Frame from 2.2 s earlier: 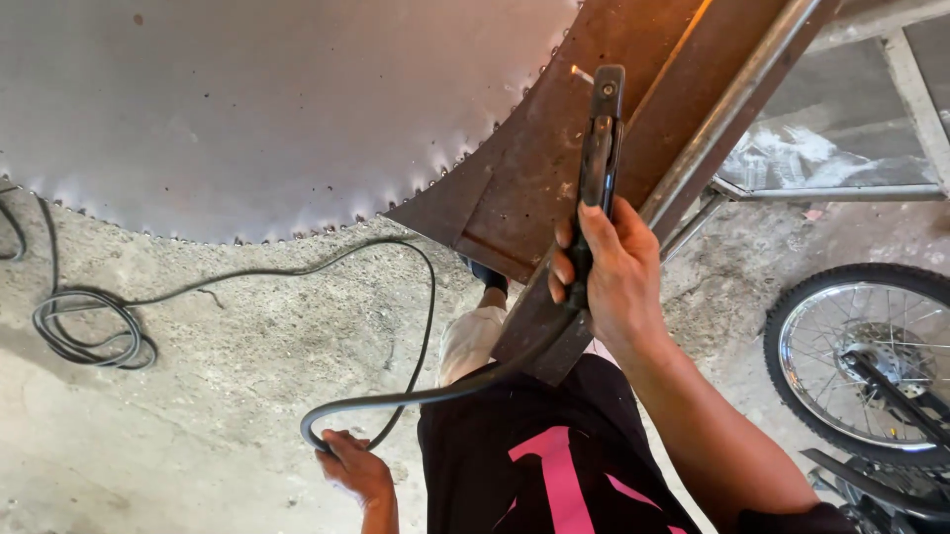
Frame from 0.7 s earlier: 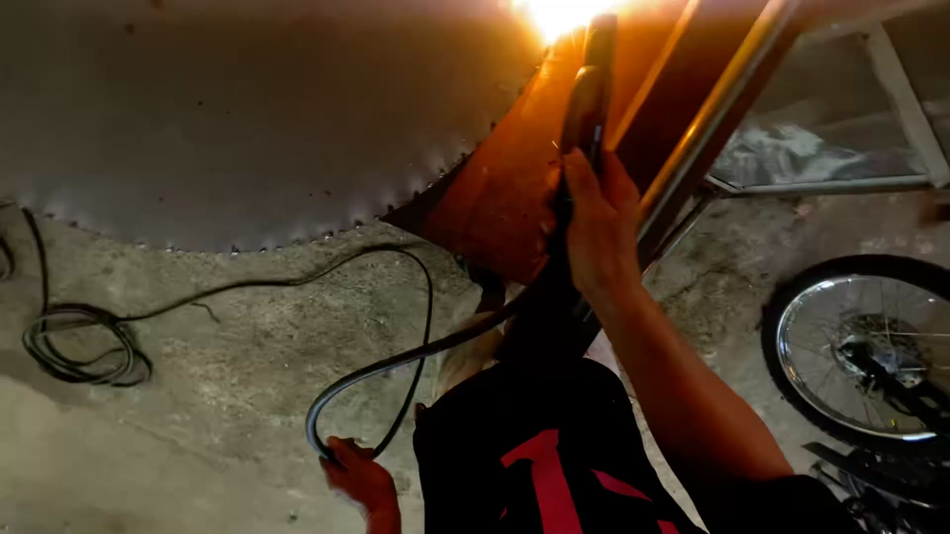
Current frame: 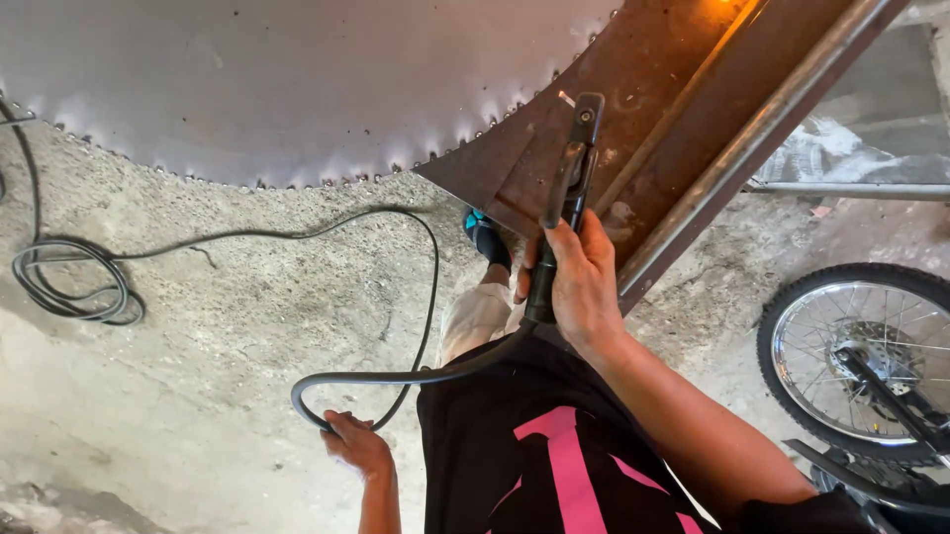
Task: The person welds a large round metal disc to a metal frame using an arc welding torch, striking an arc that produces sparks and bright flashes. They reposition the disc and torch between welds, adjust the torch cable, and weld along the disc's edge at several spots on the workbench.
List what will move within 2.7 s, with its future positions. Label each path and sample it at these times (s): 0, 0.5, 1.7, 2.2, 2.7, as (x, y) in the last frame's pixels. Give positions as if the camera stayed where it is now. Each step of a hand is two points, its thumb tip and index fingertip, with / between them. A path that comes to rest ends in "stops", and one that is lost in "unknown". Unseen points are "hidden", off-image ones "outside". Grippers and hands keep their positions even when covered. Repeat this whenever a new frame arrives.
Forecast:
black welding electrode holder: (567, 196) (558, 195) (547, 228) (554, 209) (570, 213)
black welding cable: (324, 378) (323, 380) (323, 379) (344, 379) (397, 403)
left hand: (326, 413)/(345, 414) (327, 414)/(345, 414) (331, 413)/(348, 415) (342, 409)/(359, 411) (389, 411)/(387, 414)
right hand: (557, 219)/(550, 224) (549, 218)/(540, 224) (546, 239)/(542, 234) (544, 237)/(541, 239) (602, 263)/(581, 214)

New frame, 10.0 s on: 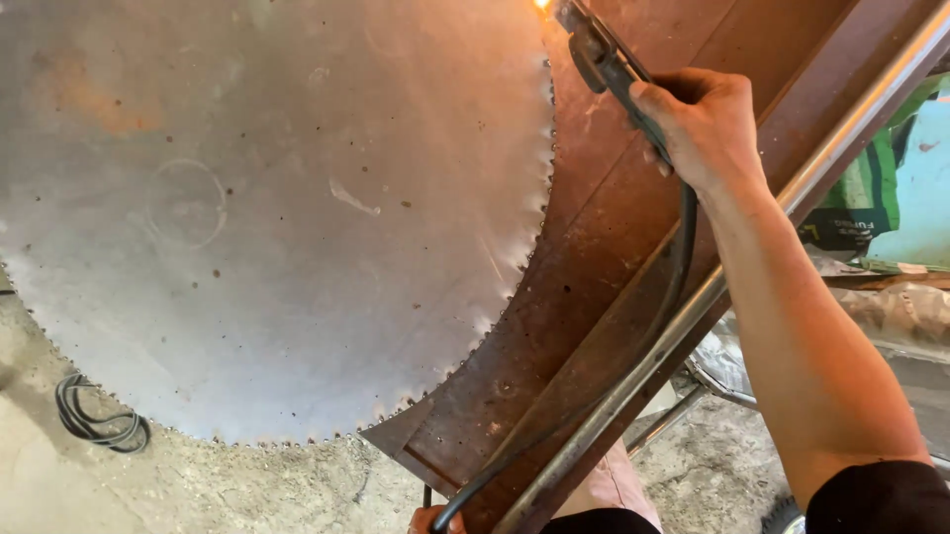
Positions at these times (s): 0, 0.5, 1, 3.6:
black welding electrode holder: (612, 67) (608, 75) (605, 77) (195, 402)
black welding cable: (564, 420) (564, 420) (563, 419) (137, 509)
left hand: (452, 505)/(450, 520) (445, 507)/(445, 515) (445, 507)/(440, 516) outside
right hand: (638, 82)/(630, 94) (634, 98)/(632, 112) (634, 96)/(627, 106) (189, 427)/(225, 419)

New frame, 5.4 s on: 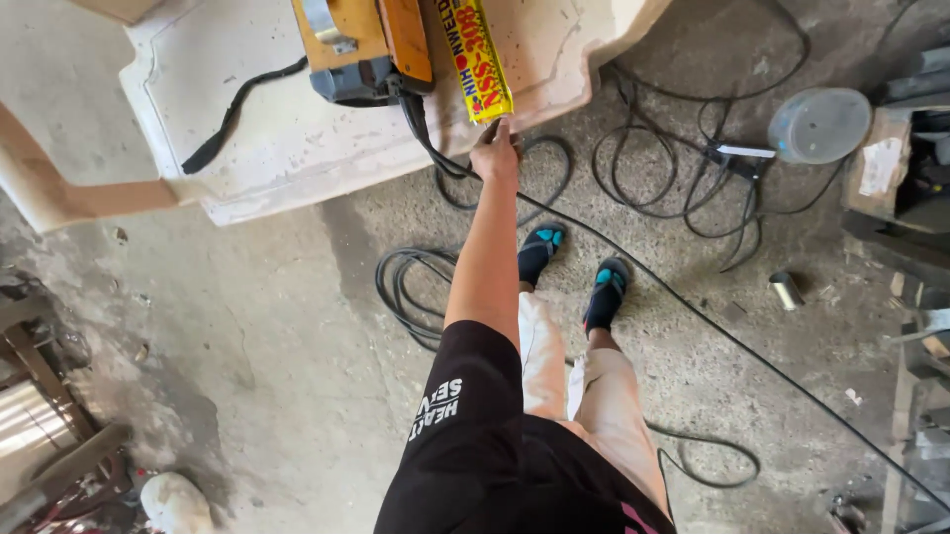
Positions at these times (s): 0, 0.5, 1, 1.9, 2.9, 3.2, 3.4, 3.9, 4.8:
black welding electrode holder: hidden hidden (744, 522) (725, 517) outside outside outside outside outside
black welding cable: hidden hidden (664, 397) (692, 422) outside outside outside outside outside
long thin welding rod: hidden (510, 142) (507, 126) (510, 223) hidden hidden hidden outside outside
left hand: (505, 116)/(506, 115) (513, 159)/(516, 167) (502, 113)/(504, 118) (476, 291)/(472, 286) unknown

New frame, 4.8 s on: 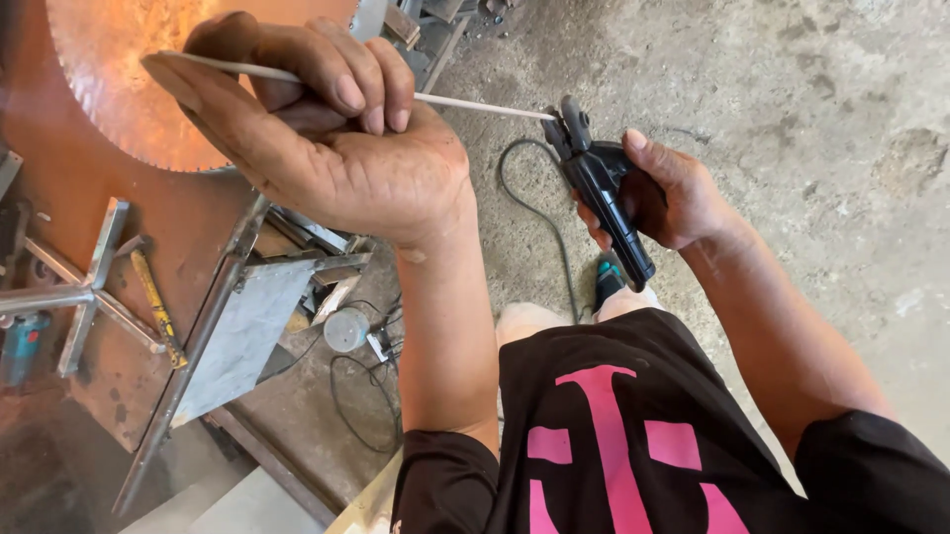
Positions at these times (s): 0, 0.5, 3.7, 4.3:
black welding electrode holder: (597, 190) (549, 116) hidden hidden
black welding cable: (542, 215) (497, 156) (500, 170) hidden
long thin welding rod: (356, 86) outside hidden hidden
left hand: (171, 108)/(315, 91) outside (528, 252)/(517, 254) (472, 142)/(460, 140)
right hand: (640, 132)/(585, 185) (578, 66)/(532, 115) unknown

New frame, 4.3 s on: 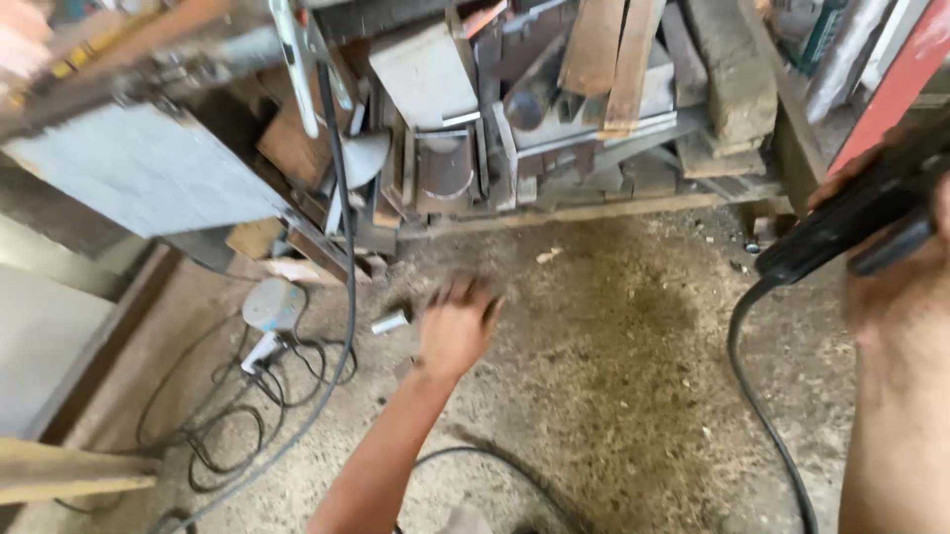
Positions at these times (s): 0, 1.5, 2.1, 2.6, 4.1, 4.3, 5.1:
black welding electrode holder: hidden (904, 231) (927, 199) (922, 177) (737, 154) (721, 150) (723, 138)
black welding cable: hidden (751, 355) (763, 352) (775, 346) hidden hidden hidden
left hand: (496, 303)/(486, 282) (668, 142)/(640, 166) outside (747, 216)/(732, 220) (721, 315)/(694, 222) (704, 304)/(682, 222) (699, 301)/(680, 224)

